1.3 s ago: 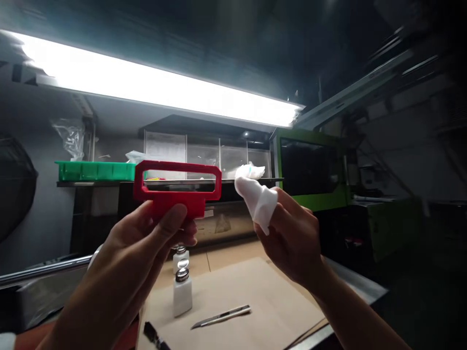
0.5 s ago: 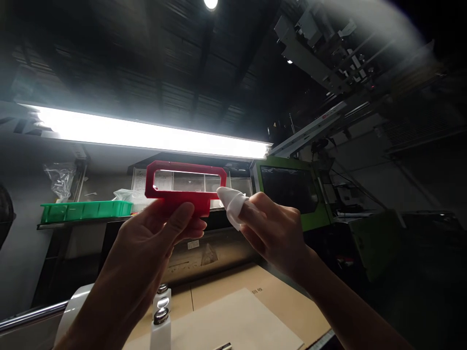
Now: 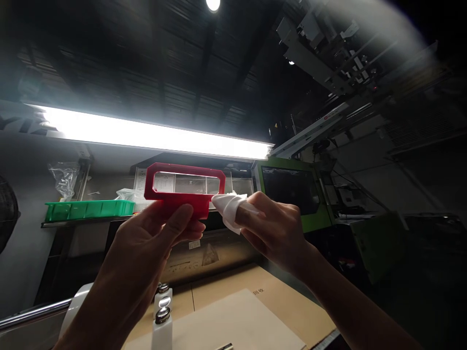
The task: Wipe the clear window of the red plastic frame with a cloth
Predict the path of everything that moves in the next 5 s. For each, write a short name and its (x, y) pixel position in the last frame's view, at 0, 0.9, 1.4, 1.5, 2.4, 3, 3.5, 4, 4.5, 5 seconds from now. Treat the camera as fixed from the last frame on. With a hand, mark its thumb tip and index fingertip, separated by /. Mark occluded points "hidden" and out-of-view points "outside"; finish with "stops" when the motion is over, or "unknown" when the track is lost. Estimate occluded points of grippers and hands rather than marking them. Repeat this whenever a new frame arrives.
red plastic frame with clear window: (185, 189) (182, 192) (186, 196) (188, 198) (185, 202) (189, 204) (187, 206) (183, 208) (175, 208) (187, 205)
white wiping cloth: (230, 209) (228, 187) (207, 204) (204, 205) (190, 220) (175, 211) (174, 211) (165, 226) (226, 198) (220, 231)
left hand: (199, 204)/(194, 202) (196, 208)/(190, 207) (198, 212)/(195, 212) (199, 213)/(197, 213) (197, 221)/(192, 211) (198, 230)/(193, 215) (196, 231)/(192, 219) (195, 238)/(179, 242) (188, 223)/(184, 221) (197, 220)/(197, 219)
right hand: (237, 213)/(226, 212) (240, 195)/(225, 190) (217, 213)/(211, 206) (213, 214)/(206, 208) (200, 229)/(198, 220) (184, 231)/(178, 212) (187, 229)/(175, 212) (183, 242)/(170, 226) (225, 218)/(215, 226) (210, 197)/(232, 225)

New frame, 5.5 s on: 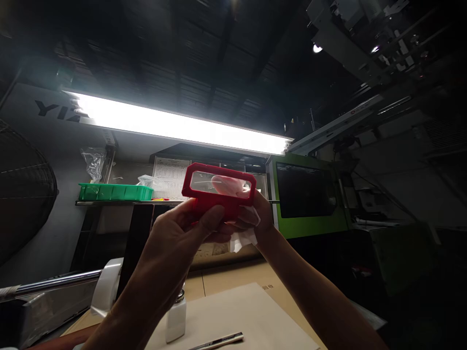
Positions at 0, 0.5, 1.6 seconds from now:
white wiping cloth: (244, 223) (244, 222) (217, 201)
left hand: (228, 206)/(227, 206) (230, 206)/(228, 206) (227, 211)/(220, 199)
right hand: (240, 178)/(255, 217) (238, 189)/(258, 218) (228, 212)/(221, 210)

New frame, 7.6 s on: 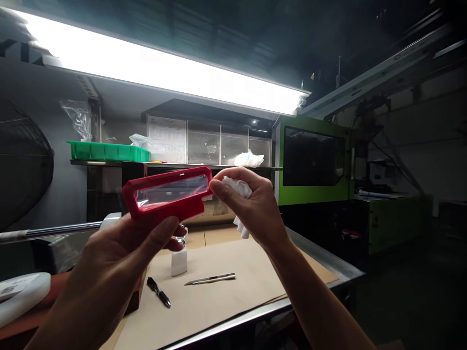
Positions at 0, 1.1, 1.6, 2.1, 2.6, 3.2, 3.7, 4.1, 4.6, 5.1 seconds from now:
red plastic frame with clear window: (169, 195) (175, 189) (163, 185) (166, 181) (164, 178) (166, 175) (168, 180) (170, 185) (164, 186) (165, 175)
white wiping cloth: (238, 193) (202, 224) (235, 195) (221, 215) (212, 220) (211, 217) (213, 218) (209, 220) (206, 223) (198, 232)
left hand: (169, 222)/(166, 209) (177, 204)/(180, 200) (169, 201)/(175, 198) (165, 201)/(176, 196) (162, 200)/(176, 195) (164, 194)/(178, 190) (162, 198)/(177, 197) (165, 204)/(181, 200) (161, 210)/(178, 204) (162, 195)/(176, 186)
right hand: (206, 187)/(213, 186) (190, 216)/(187, 214) (207, 187)/(207, 187) (211, 160)/(197, 173) (208, 163)/(204, 178) (208, 157)/(202, 177) (212, 166)/(203, 177) (210, 172)/(207, 185) (197, 170)/(197, 184) (178, 184)/(186, 191)

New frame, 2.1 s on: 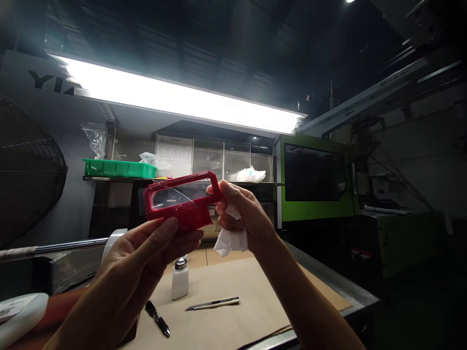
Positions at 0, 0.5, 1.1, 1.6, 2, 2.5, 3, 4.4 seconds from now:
red plastic frame with clear window: (182, 200) (182, 198) (184, 196) (186, 200) (186, 204) (182, 206) (183, 196) (168, 149)
white wiping cloth: (231, 232) (223, 237) (224, 235) (224, 235) (221, 238) (219, 240) (211, 249) (206, 214)
left hand: (183, 219)/(188, 213) (181, 218)/(188, 213) (182, 213)/(191, 208) (181, 217)/(191, 215) (183, 222)/(194, 218) (179, 228)/(190, 221) (180, 214)/(190, 205) (165, 166)/(174, 160)
right hand: (222, 182)/(210, 193) (220, 185)/(216, 199) (221, 181)/(215, 198) (224, 189)/(215, 197) (222, 193)/(219, 205) (212, 192)/(210, 204) (195, 204)/(200, 210) (188, 176)/(205, 184)

